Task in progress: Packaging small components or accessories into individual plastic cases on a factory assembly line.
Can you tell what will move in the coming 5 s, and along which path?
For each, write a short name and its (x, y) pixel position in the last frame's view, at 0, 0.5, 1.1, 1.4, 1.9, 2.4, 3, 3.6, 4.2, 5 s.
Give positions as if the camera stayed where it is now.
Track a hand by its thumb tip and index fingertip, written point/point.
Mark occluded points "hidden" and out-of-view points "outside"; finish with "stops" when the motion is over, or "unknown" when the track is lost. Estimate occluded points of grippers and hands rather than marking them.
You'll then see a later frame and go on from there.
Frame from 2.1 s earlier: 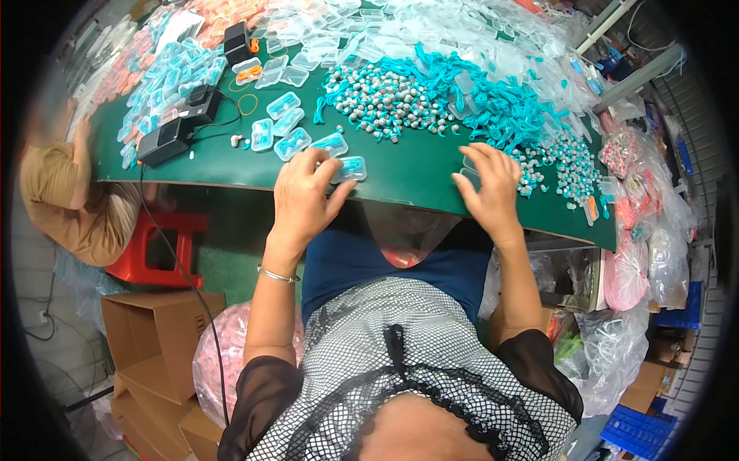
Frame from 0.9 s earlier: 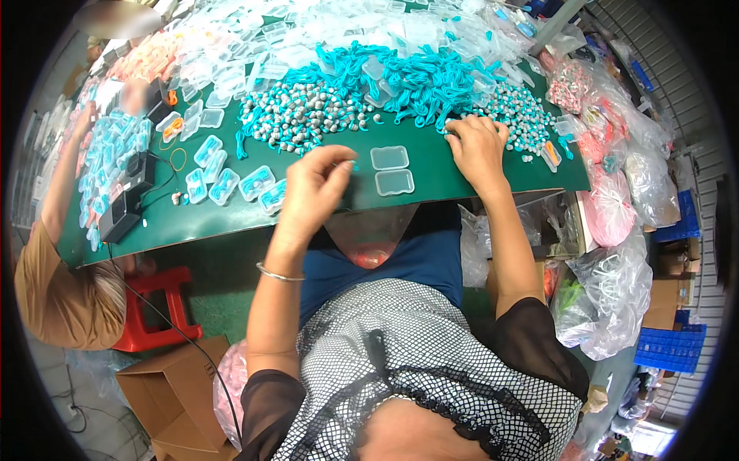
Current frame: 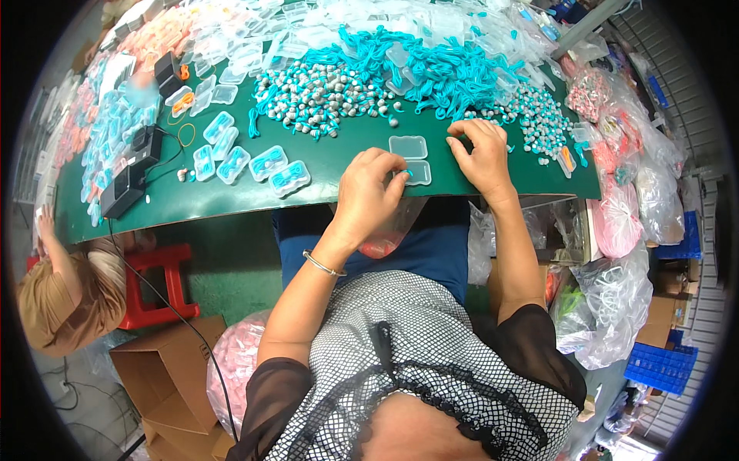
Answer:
clear plastic case: (410, 160) (410, 160) (410, 158) (411, 158) (411, 159) (410, 158) (412, 160) (412, 172) (345, 168) hidden
clear plastic case: (400, 68) (400, 68) (400, 68) (400, 68) (400, 68) (400, 68) (400, 68) (400, 68) (402, 65) (417, 91)
teal and grey earplug: (393, 122) (384, 125) (418, 173) (417, 172) (417, 172) hidden hidden hidden hidden hidden
teal cord bundle: hidden hidden hidden hidden (410, 79) (410, 165) (414, 167) hidden hidden hidden
left hand: (402, 175)/(400, 166) (405, 174)/(402, 168) (409, 185)/(402, 167) (409, 186)/(402, 170) (410, 185)/(406, 153) (407, 186)/(400, 154) (407, 185)/(400, 151) (408, 181)/(402, 164) (351, 182)/(343, 160) (397, 111)/(405, 88)
right hand: (451, 139)/(454, 134) (390, 130)/(390, 119) (428, 171)/(426, 165) (428, 152)/(424, 148) (416, 88)/(423, 84) (426, 165)/(426, 156) (423, 142)/(417, 131) (418, 178)/(415, 160) (405, 85)/(413, 83) (434, 98)/(442, 92)

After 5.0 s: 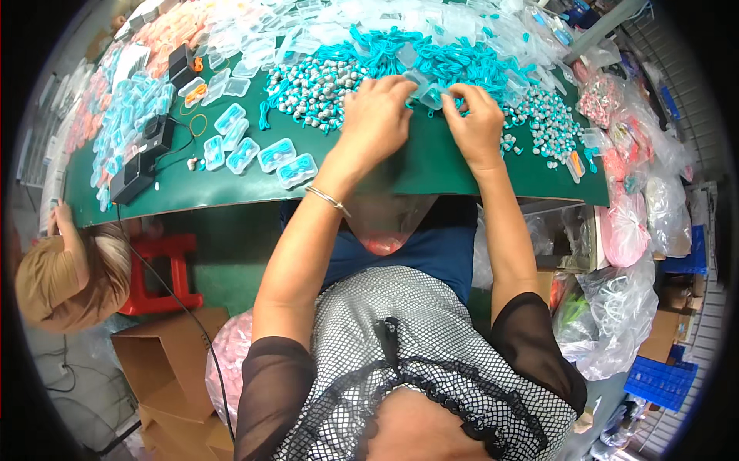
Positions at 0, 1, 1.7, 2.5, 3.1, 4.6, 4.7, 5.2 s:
clear plastic case: hidden (348, 156) (348, 156) (348, 156) (348, 156) (308, 164) (311, 165) (331, 141)
clear plastic case: (425, 90) (437, 145) (440, 144) (435, 152) (431, 152) (344, 153) (343, 152) (354, 135)
filled plastic case: (297, 171) (297, 171) (297, 171) (297, 171) (297, 171) hidden hidden (322, 153)
filled plastic case: (277, 154) (277, 154) (277, 154) (277, 154) (277, 154) hidden hidden (309, 158)
teal cord bundle: hidden hidden hidden (432, 103) (431, 160) hidden hidden hidden
left hand: (406, 109)/(414, 87) (395, 142)/(393, 141) (430, 152)/(431, 145) (427, 178)/(422, 152) (425, 180)/(421, 153) (324, 178)/(312, 145) (329, 176)/(313, 148) (333, 155)/(317, 134)
right hand: (442, 97)/(450, 92) (477, 137)/(480, 133) (449, 164)/(448, 159) (449, 113)/(454, 110) (448, 162)/(444, 154) (350, 171)/(340, 143) (349, 163)/(338, 142) (345, 151)/(352, 128)

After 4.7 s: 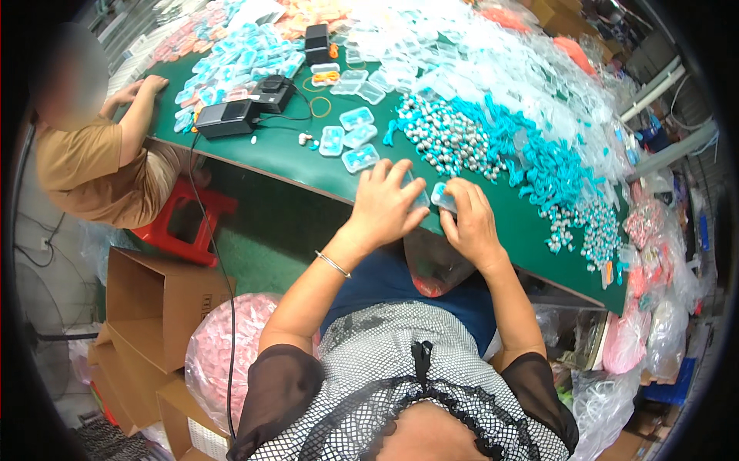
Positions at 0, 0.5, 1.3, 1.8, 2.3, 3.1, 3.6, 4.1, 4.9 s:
clear plastic case: (417, 196) (444, 184) (324, 99) hidden hidden hidden hidden hidden hidden
clear plastic case: (445, 197) (460, 187) (335, 93) hidden hidden hidden hidden hidden hidden
filled plastic case: hidden (427, 189) (310, 107) hidden hidden hidden hidden hidden hidden
filled plastic case: hidden (422, 190) (297, 106) hidden hidden hidden hidden hidden hidden
bunch of filled plastic cases: (352, 138) (352, 138) (352, 138) (352, 138) (352, 138) (355, 140) (336, 115) (273, 60) hidden
left hand: (422, 212)/(421, 182) (438, 196)/(432, 173) (318, 95)/(322, 81) (228, 24)/(224, 26) (265, 51)/(253, 39) (373, 167)/(365, 137) (339, 111)/(328, 102) (282, 53)/(269, 45) (380, 105)/(385, 67)
right hand: (444, 208)/(447, 188) (446, 197)/(459, 180) (419, 176)/(425, 143) (408, 186)/(401, 171) (399, 185)/(389, 172) (369, 130)/(356, 112) (357, 123)/(353, 94) (374, 183)/(365, 143) (391, 212)/(385, 191)

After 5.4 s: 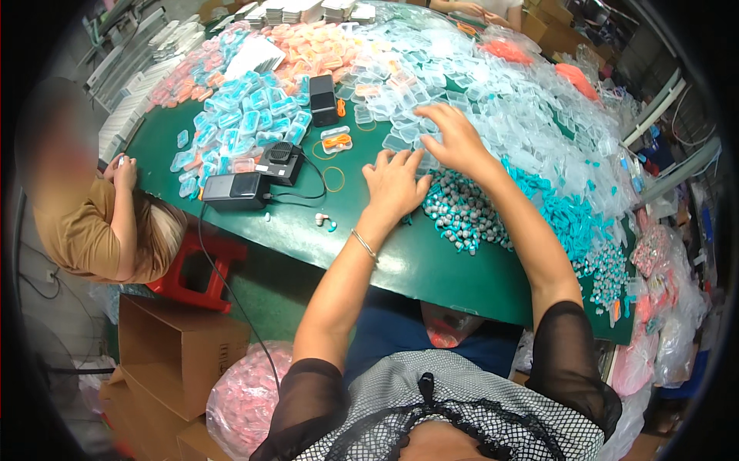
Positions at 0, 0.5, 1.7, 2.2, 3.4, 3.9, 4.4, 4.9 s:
clear plastic case: hidden hidden (514, 223) (494, 285) (494, 284) (494, 281) (492, 284) (487, 282)
clear plastic case: hidden (391, 120) (558, 241) (528, 287) stops
clear plastic case: hidden hidden (527, 221) (513, 251) stops
left hand: (428, 180)/(419, 152) (416, 185)/(419, 158) (507, 239)/(531, 223) (492, 304)/(506, 283) (470, 261)/(471, 256) (485, 296)/(486, 290) (483, 306)/(489, 281) (480, 307)/(484, 280)
right hand: (425, 139)/(416, 112) (412, 131)/(400, 116) (559, 240)/(564, 228) (524, 297)/(534, 277) (555, 270)/(557, 270) (499, 302)/(502, 301) (509, 276)/(510, 271) (502, 179)/(496, 178)

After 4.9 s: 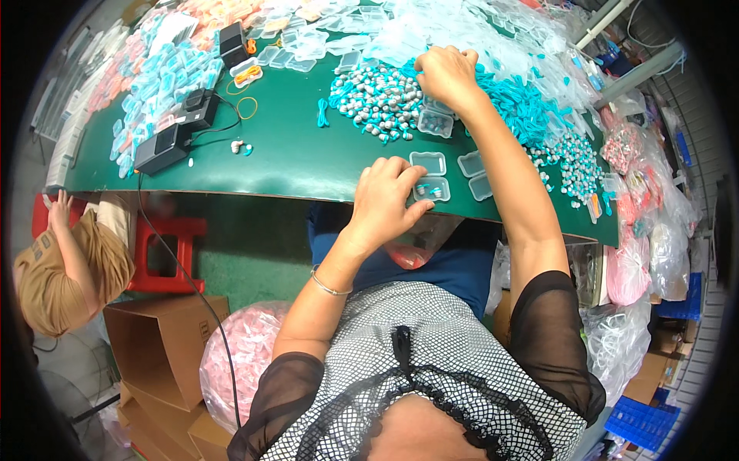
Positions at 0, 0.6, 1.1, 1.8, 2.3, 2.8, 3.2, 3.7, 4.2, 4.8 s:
clear plastic case: (430, 176) (428, 177) (426, 177) (426, 178) (428, 187) (407, 187) (345, 166) hidden hidden (344, 166)
clear plastic case: (459, 105) (459, 105) (459, 105) (459, 105) (459, 105) (459, 105) (471, 137) (434, 183) stops
teal cord bundle: (413, 67) (445, 104) (425, 184) (426, 183) (426, 183) hidden hidden hidden hidden hidden
left hand: (427, 205)/(423, 173) (424, 204)/(419, 171) (422, 206)/(417, 174) (423, 206)/(416, 174) (423, 201)/(420, 166) (402, 195)/(396, 180) (337, 174)/(336, 157) (370, 137)/(374, 131) (378, 146)/(379, 138) (419, 193)/(418, 185)
right hand: (425, 69)/(418, 70) (441, 99)/(439, 94) (443, 184)/(439, 177) (434, 168)/(431, 150) (436, 201)/(435, 180) (414, 195)/(413, 179) (462, 160)/(466, 152) (432, 210)/(436, 198) (523, 170)/(525, 167) (496, 183)/(497, 180)

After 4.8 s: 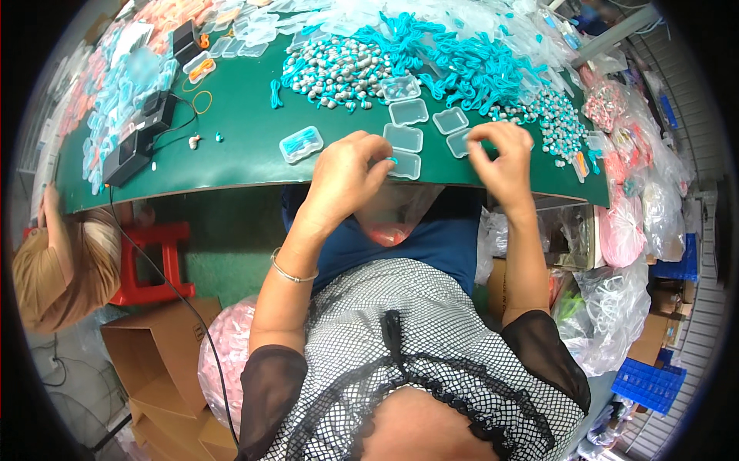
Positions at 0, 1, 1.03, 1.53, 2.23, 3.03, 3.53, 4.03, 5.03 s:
clear plastic case: (403, 151) (403, 151) (401, 152) (397, 152) (397, 154) (398, 157) (388, 164) (347, 152) (354, 156)
clear plastic case: (404, 100) (404, 100) (404, 100) (404, 100) (404, 100) (404, 100) (404, 100) (407, 131) (407, 145)
teal cord bundle: hidden hidden hidden (409, 144) (398, 162) (399, 165) hidden hidden hidden
teal and grey earplug: (470, 141) (403, 168) (403, 168) (403, 168) hidden hidden hidden hidden hidden
left hand: (386, 163)/(384, 154) (393, 177)/(392, 146) (393, 178)/(391, 146) (392, 180)/(386, 150) (392, 182)/(384, 153) (396, 182)/(386, 133) (381, 174)/(376, 157) (344, 164)/(340, 148) (368, 126)/(370, 115)
right hand: (470, 145)/(471, 142) (434, 88)/(440, 84) (435, 88)/(441, 84) (425, 144)/(428, 141) (416, 161)/(418, 156) (415, 149)/(417, 132) (397, 173)/(396, 154) (417, 154)/(416, 151) (489, 127)/(489, 122)

